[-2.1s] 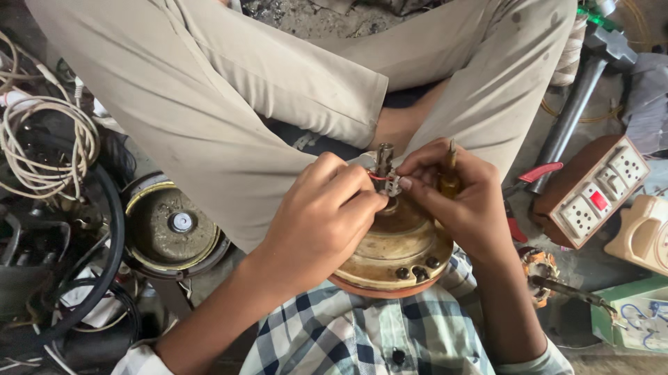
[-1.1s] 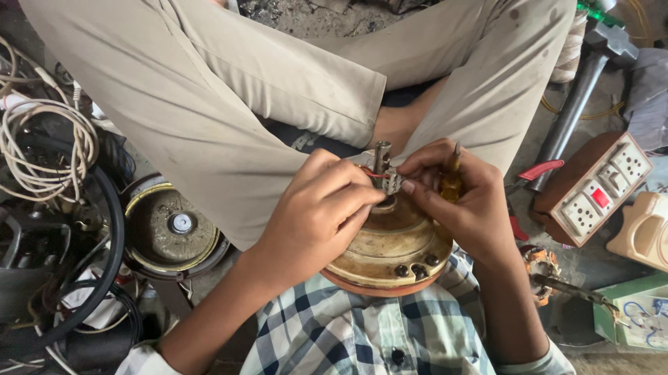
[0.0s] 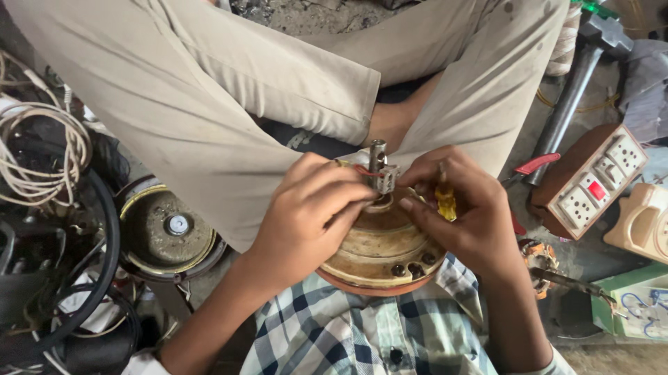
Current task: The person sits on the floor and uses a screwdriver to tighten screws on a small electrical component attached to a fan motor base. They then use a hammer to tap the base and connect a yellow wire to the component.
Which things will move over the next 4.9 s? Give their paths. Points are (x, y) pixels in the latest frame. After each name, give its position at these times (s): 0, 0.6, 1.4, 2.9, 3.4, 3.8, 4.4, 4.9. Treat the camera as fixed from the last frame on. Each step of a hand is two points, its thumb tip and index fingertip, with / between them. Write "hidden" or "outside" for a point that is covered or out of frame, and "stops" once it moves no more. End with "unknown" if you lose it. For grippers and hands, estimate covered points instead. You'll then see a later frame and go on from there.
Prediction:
yellow screwdriver: (445, 198) (441, 211) (435, 208) (441, 173) (432, 175) (469, 188) (459, 232) (455, 232)
left hand: (363, 203)/(368, 191) (363, 204)/(365, 190) (365, 209)/(372, 192) (373, 208)/(368, 194) (372, 204)/(369, 192) (376, 201)/(375, 182) stops
right hand: (406, 208)/(407, 186) (396, 206)/(396, 189) (407, 208)/(411, 198) (413, 177)/(402, 165) (413, 185)/(400, 153) (465, 207)/(480, 173) (461, 237)/(467, 222) (458, 236)/(461, 217)

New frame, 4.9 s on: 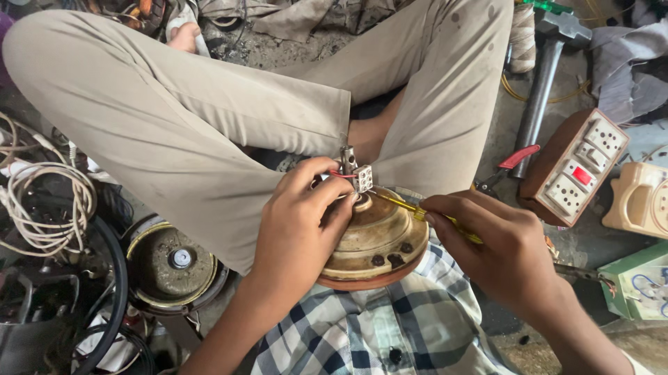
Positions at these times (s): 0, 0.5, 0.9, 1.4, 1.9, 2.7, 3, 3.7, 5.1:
yellow screwdriver: (428, 217) (431, 204) (424, 202) (429, 204) (431, 209) (420, 206) (421, 205) (424, 210) (384, 202)
round fan motor base: (373, 242) (371, 238) (372, 237) (372, 237) (372, 237) (371, 236) (373, 236) (372, 239) (357, 242)
right hand: (432, 220)/(430, 202) (447, 222)/(449, 174) (444, 224)/(435, 202) (435, 222)/(439, 202) (432, 210)/(449, 188) (432, 210)/(434, 200) (433, 212)/(427, 203) (435, 225)/(430, 207) (407, 224)/(409, 214)

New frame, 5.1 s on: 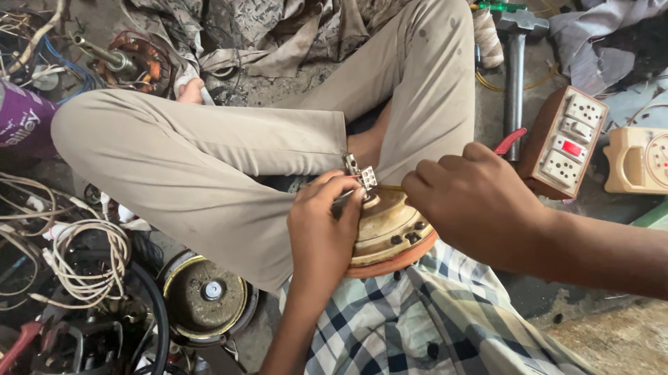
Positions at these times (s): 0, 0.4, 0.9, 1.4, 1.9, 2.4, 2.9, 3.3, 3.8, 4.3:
yellow screwdriver: (399, 189) (433, 193) (443, 204) (454, 202) (451, 198) (446, 198) (432, 200) (434, 197) (427, 197) (408, 188)
round fan motor base: (383, 230) (387, 233) (394, 235) (397, 228) (395, 227) (393, 228) (392, 228) (392, 228) (392, 229) (385, 233)
left hand: (358, 193)/(355, 184) (363, 197)/(358, 185) (361, 199)/(355, 198) (376, 202)/(353, 144) (388, 199)/(363, 140) (388, 196)/(363, 139) stops
right hand: (424, 204)/(423, 194) (431, 183)/(415, 188) (461, 221)/(453, 189) (468, 214)/(488, 191) (462, 211)/(489, 188) (453, 209)/(479, 188) (437, 211)/(450, 194) (439, 208)/(449, 187) (485, 203)/(449, 199) (472, 216)/(449, 213)

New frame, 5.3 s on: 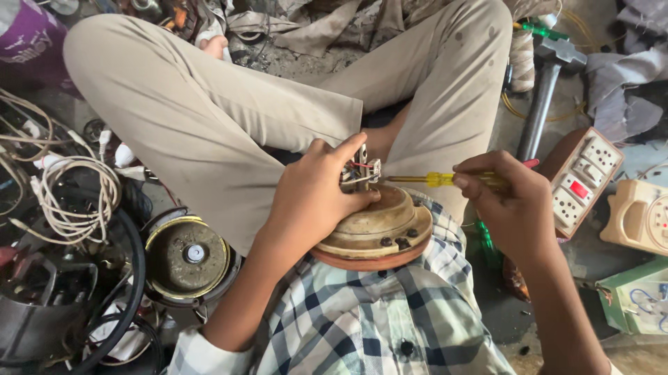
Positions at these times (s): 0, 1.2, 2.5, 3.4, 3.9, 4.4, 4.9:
left hand: (374, 199)/(362, 132) (379, 203)/(362, 138) (375, 201)/(359, 138) (373, 193)/(367, 180) (368, 188)/(361, 182) (356, 210)/(353, 193) (339, 209)/(347, 202)
right hand: (460, 182)/(465, 172) (457, 191)/(454, 171) (463, 187)/(465, 158) (477, 166)/(484, 150) (479, 169)/(487, 149) (482, 167)/(486, 151) (480, 171)/(482, 156)

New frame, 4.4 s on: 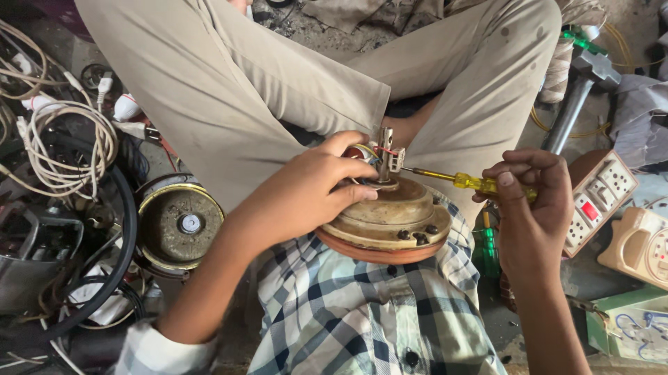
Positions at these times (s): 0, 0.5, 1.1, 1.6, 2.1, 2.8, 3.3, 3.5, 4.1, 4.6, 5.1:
yellow screwdriver: (470, 182) (470, 185) (466, 184) (471, 179) (471, 178) (469, 177) (468, 178) (468, 179) (467, 179) (470, 191) (462, 196)
left hand: (372, 196)/(370, 179) (354, 193)/(362, 187) (363, 195)/(359, 184) (345, 184)/(354, 184) (362, 173)/(364, 166) (373, 172)/(369, 170) (378, 168)/(372, 167) (368, 171)/(369, 167) (366, 171)/(367, 166) (377, 175)/(374, 169) (364, 175)/(370, 173)
right hand: (506, 172)/(512, 157) (504, 176)/(508, 162) (485, 184)/(491, 174) (482, 189)/(504, 167) (483, 184)/(503, 163) (480, 185)/(500, 161) (477, 187)/(498, 167) (477, 188)/(499, 165) (482, 188)/(501, 167) (479, 204)/(502, 181) (465, 205)/(491, 188)

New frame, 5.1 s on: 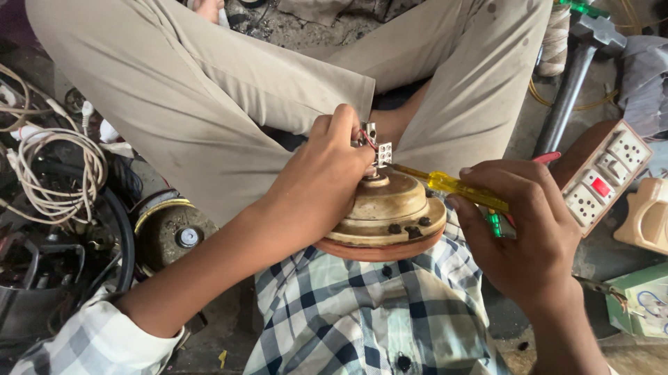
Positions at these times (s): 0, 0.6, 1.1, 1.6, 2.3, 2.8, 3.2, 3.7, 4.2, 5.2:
yellow screwdriver: (454, 185) (442, 183) (488, 196) (477, 185) (484, 174) (460, 186) (450, 189) (456, 188) (443, 178) (458, 182)
round fan motor base: (384, 215) (390, 224) (375, 230) (396, 225) (404, 212) (400, 214) (399, 217) (397, 220) (400, 220) (408, 223)
small white terminal block: (384, 154) (397, 161) (382, 170) (401, 165) (408, 153) (402, 155) (400, 156) (398, 159) (399, 158) (404, 157)
left hand: (353, 172)/(359, 169) (372, 175)/(379, 173) (361, 188)/(366, 181) (381, 181)/(383, 171) (403, 181)/(406, 125) (404, 176)/(403, 141) (401, 175)/(401, 144) (401, 180)/(401, 146) (398, 179)/(400, 147) (405, 176)/(406, 141)
right hand: (459, 194)/(483, 175) (458, 205)/(447, 172) (486, 215)/(495, 187) (477, 217)/(494, 179) (467, 187)/(487, 155) (467, 222)/(471, 202) (473, 230)/(465, 210) (482, 218)/(474, 201) (481, 214)/(454, 162) (460, 204)/(466, 170)

